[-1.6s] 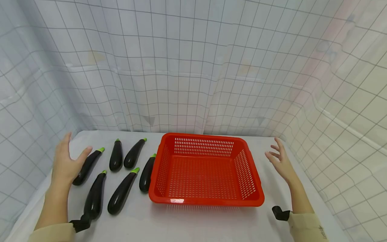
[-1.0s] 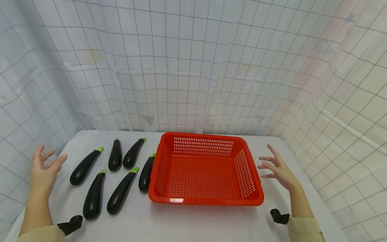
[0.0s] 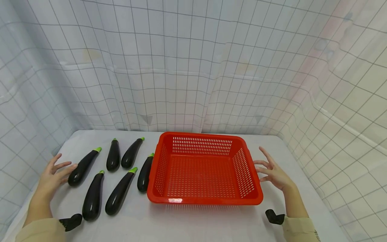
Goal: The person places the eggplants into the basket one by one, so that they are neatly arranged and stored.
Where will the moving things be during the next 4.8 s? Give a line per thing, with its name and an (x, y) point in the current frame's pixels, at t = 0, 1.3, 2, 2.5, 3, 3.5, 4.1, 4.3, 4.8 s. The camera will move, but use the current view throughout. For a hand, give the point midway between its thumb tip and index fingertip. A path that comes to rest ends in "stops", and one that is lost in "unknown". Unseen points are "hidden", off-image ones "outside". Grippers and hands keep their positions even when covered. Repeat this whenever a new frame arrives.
dark purple eggplant with green stem: (83, 167) (86, 167) (89, 159) (101, 151) (124, 147) (154, 149) (186, 154) (194, 156) (213, 161)
left hand: (62, 160) (75, 166) (76, 161) (89, 153) (113, 148) (144, 150) (174, 154) (184, 156) (204, 161)

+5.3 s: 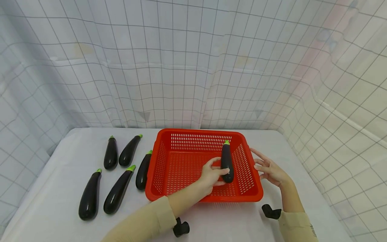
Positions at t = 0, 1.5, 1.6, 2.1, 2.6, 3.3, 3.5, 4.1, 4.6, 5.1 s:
dark purple eggplant with green stem: (227, 162) (233, 170) (234, 171) stops
left hand: (218, 163) (227, 168) (227, 169) (227, 172) (228, 170) (220, 160) (211, 159) (172, 150) (127, 153) (82, 165)

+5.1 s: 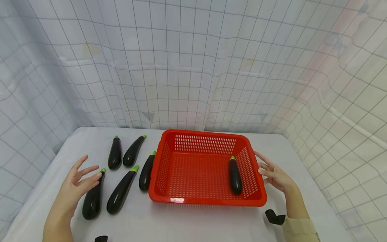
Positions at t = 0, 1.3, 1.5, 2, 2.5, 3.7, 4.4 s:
dark purple eggplant with green stem: (94, 196) (94, 196) (95, 196) (97, 196) (98, 196) (113, 172) (148, 158)
left hand: (87, 164) (71, 186) (75, 185) (81, 187) (87, 187) (104, 169) (137, 156)

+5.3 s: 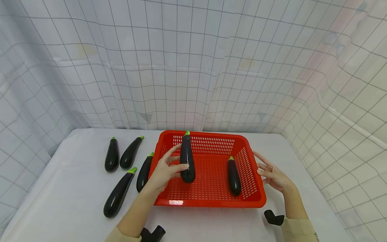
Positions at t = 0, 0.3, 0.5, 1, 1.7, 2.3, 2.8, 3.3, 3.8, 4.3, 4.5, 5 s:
dark purple eggplant with green stem: (187, 158) (198, 158) (203, 158) (216, 160) (223, 168) (222, 173) (222, 175) stops
left hand: (178, 154) (189, 154) (195, 154) (208, 155) (216, 164) (216, 169) (217, 170) (218, 172) (218, 171) (217, 164) (217, 161) (204, 154)

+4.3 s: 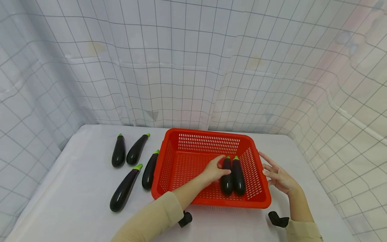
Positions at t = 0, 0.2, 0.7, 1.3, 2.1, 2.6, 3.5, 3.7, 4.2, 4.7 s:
left hand: (222, 163) (222, 160) (209, 153) (167, 144) (119, 158) (110, 170) (115, 181) (118, 182) (120, 183) (119, 180)

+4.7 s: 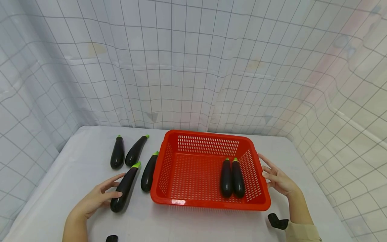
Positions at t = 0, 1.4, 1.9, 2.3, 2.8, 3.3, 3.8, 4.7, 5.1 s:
dark purple eggplant with green stem: (125, 188) (154, 158) (178, 156) (194, 155) (211, 158) (219, 165) (219, 168) (216, 174) (215, 176)
left hand: (118, 182) (144, 154) (168, 153) (185, 151) (202, 154) (212, 162) (211, 164) (209, 171) (209, 172)

